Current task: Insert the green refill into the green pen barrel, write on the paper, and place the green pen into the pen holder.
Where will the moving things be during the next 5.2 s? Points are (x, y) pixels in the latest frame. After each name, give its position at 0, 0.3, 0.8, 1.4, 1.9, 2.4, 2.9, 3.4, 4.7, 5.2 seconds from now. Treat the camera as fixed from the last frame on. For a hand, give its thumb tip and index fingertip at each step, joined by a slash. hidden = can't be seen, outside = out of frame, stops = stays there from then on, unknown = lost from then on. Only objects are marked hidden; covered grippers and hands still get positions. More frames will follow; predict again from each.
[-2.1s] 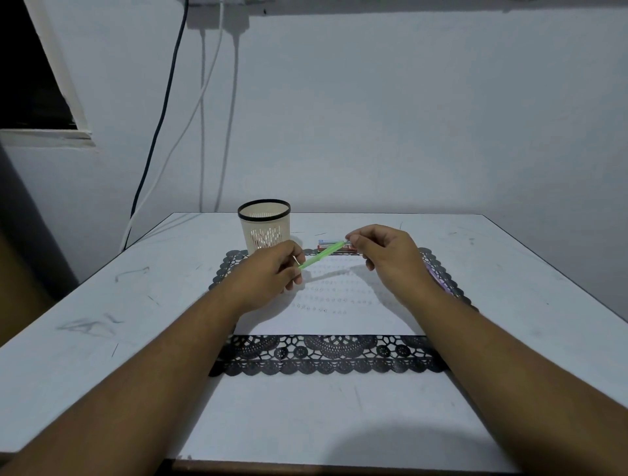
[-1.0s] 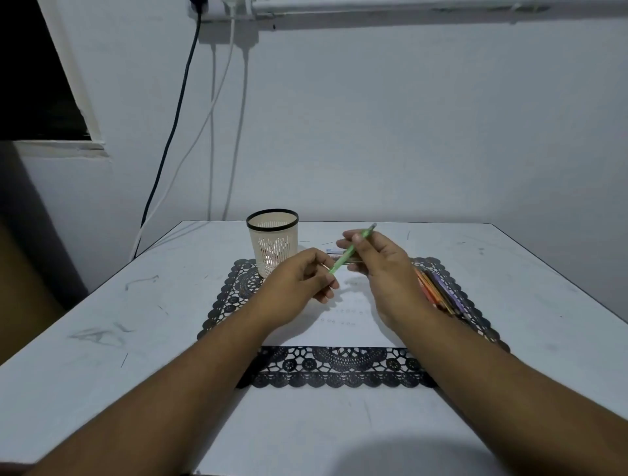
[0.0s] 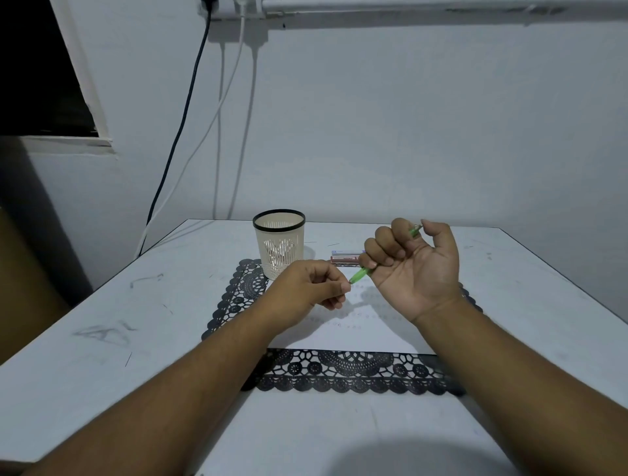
green mechanical pencil: (386, 256) (386, 256) (385, 255) (384, 257) (385, 255) (386, 253) (386, 253) (386, 252) (406, 294) (403, 294)
left hand: (346, 287)/(345, 291) (347, 288)/(346, 292) (347, 290)/(346, 293) (349, 292)/(348, 296) (349, 292)/(348, 294) (342, 284)/(345, 285) (342, 284)/(343, 286) (343, 284)/(345, 286) (324, 292)/(304, 302) (322, 293)/(305, 301)
right hand: (416, 223)/(412, 249) (417, 223)/(414, 248) (415, 223)/(413, 247) (413, 222)/(413, 247) (416, 219)/(412, 246) (421, 215)/(413, 240) (421, 222)/(414, 243) (421, 218)/(411, 241) (375, 321)/(381, 315) (373, 320)/(380, 316)

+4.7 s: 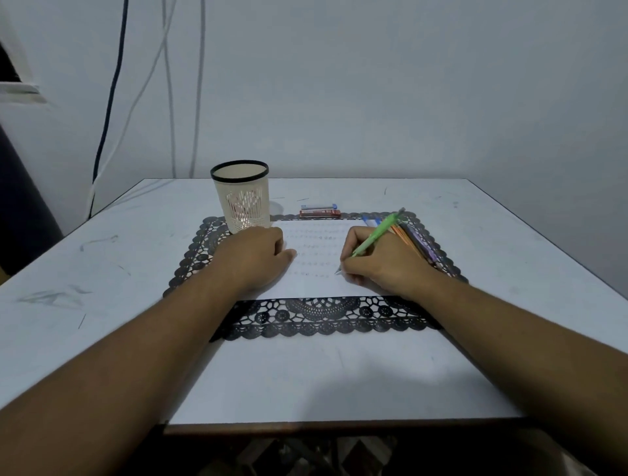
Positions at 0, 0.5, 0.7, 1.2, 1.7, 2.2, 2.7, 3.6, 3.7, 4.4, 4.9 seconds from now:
green mechanical pencil: (373, 239) (370, 240) (371, 240) (370, 242) (374, 241) (373, 242) (381, 238) (379, 241) (381, 239) (383, 238) (393, 230)
right hand: (343, 268)/(348, 262) (341, 267)/(347, 263) (341, 269)/(349, 265) (344, 270)/(349, 265) (347, 267)/(353, 264) (347, 267)/(355, 265) (353, 266)/(362, 262) (351, 266)/(362, 263) (353, 265)/(363, 262) (356, 265)/(367, 263) (361, 255)/(370, 253)

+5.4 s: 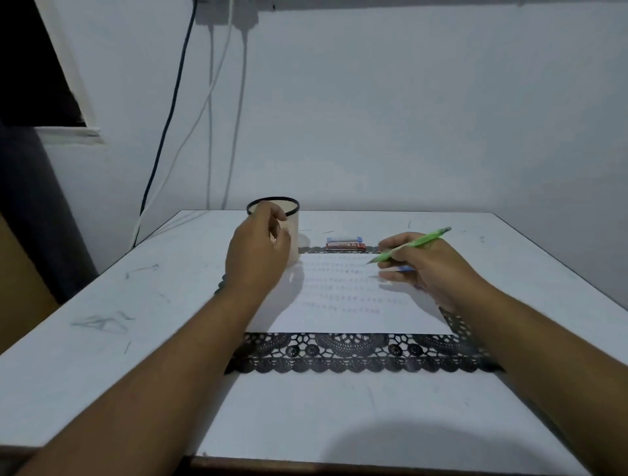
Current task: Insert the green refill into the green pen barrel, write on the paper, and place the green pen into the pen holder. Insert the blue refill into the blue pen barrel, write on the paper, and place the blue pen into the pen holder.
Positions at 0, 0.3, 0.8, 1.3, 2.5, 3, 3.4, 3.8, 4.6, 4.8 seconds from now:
green mechanical pencil: (410, 245) (382, 195) (299, 162) (282, 212) (281, 225) stops
blue mechanical pencil: hidden (405, 269) (405, 269) (405, 269) (405, 269) (405, 269) (405, 269) (405, 269) (328, 272) (326, 269)
left hand: (279, 229)/(282, 220) (258, 227)/(254, 215) (276, 230)/(234, 192) (286, 250)/(249, 211) (276, 226)/(239, 186) (334, 290)/(331, 267) (333, 291)/(330, 268) (333, 291)/(330, 269) (322, 273)/(325, 270) (317, 271)/(320, 273)
right hand: (393, 253)/(382, 249) (376, 194)/(375, 197) (297, 166)/(309, 126) (275, 191)/(271, 187) (330, 232)/(338, 239) (365, 265)/(375, 273) (406, 270)/(416, 271) (402, 267)/(413, 271) (356, 262)/(354, 266) (365, 263)/(359, 269)

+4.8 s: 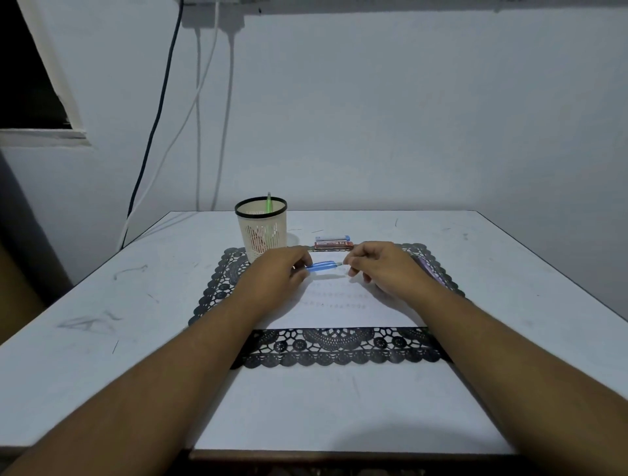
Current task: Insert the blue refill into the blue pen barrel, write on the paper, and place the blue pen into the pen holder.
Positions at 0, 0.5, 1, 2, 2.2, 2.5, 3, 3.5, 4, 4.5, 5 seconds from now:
blue mechanical pencil: (314, 267) (313, 267) (312, 276) (317, 272) (314, 273) (314, 275) (320, 287) (319, 285) (315, 284) (319, 291) (327, 284)
small silver pencil cap: (347, 262) (350, 263) hidden hidden hidden hidden (329, 276) stops
tiny pencil eraser plug: (339, 264) (339, 265) hidden hidden (342, 272) (343, 274) (349, 292) (349, 289) (352, 275) (333, 281) (333, 281)
left hand: (305, 269)/(308, 271) (306, 269)/(309, 269) (305, 273)/(307, 275) (309, 271)/(312, 274) (308, 272)/(311, 275) (308, 274)/(311, 277) (317, 285)/(320, 283) (316, 282)/(319, 281) (311, 284)/(313, 284) (313, 292)/(318, 283) (313, 283)/(315, 279)
right hand: (352, 260)/(346, 266) (351, 261)/(349, 265) (337, 268)/(333, 271) (348, 270)/(349, 275) (351, 279)/(353, 277) (364, 289)/(360, 289) (333, 272)/(331, 274) (351, 289)/(351, 288) (358, 276)/(358, 279) (352, 272)/(352, 276) (354, 256)/(353, 261)

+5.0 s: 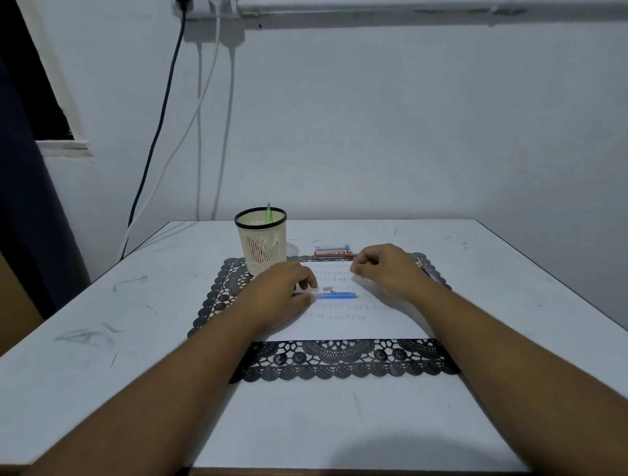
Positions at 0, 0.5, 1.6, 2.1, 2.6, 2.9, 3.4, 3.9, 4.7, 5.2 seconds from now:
red lead refill case: (334, 255) (331, 255) (324, 255) (320, 253) (318, 255) (321, 249) (315, 245) (315, 243) (319, 255) (317, 257)
left hand: (313, 294)/(314, 289) (312, 292)/(313, 288) (312, 272)/(312, 243) (315, 266)/(317, 254) (312, 266)/(313, 251) (308, 254)/(310, 242) (311, 241)/(313, 231) (307, 247)/(303, 235) (314, 276)/(318, 258) (318, 274)/(319, 262)
right hand: (353, 266)/(353, 271) (345, 253)/(340, 253) (330, 234)/(328, 241) (332, 246)/(328, 237) (339, 239)/(332, 242) (338, 250)/(334, 252) (324, 263)/(314, 265) (335, 250)/(332, 254) (342, 234)/(343, 237) (333, 241)/(332, 239)

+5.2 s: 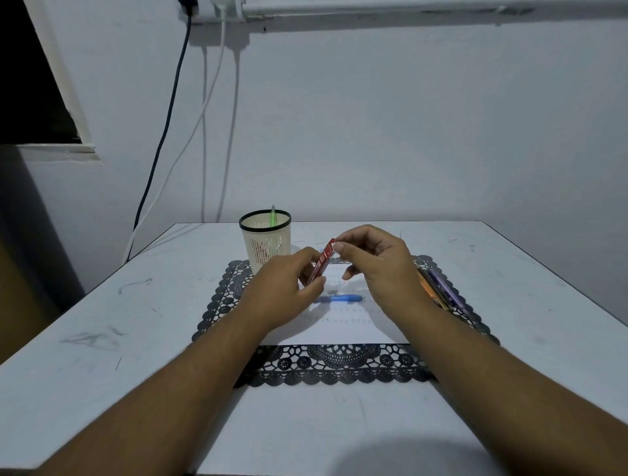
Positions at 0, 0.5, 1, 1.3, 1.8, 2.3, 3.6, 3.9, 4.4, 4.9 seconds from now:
blue mechanical pencil: (331, 298) (331, 298) (331, 298) (331, 298) (331, 298) (331, 298) (328, 276) (326, 275) (327, 272) (327, 270)
red lead refill case: (322, 261) (321, 266) (316, 261) (314, 260) (332, 242) (339, 257) (332, 259) stops
thin pencil lead refill: hidden (344, 247) hidden hidden hidden hidden (367, 251) (366, 248) (360, 252) (357, 249)
left hand: (323, 278)/(324, 265) (321, 277)/(325, 264) (321, 269)/(317, 234) (322, 265)/(315, 234) (325, 247)/(329, 240) (328, 247)/(341, 237) (316, 281)/(316, 287) (316, 281)/(317, 284) stops
right hand: (338, 245)/(337, 242) (346, 234)/(355, 233) (368, 231)/(370, 231) (362, 237)/(364, 236) (374, 234)/(373, 226) (386, 234)/(386, 227) (378, 239)/(377, 235) (379, 235)/(380, 231) (370, 239)/(373, 237) (370, 236)/(373, 234)

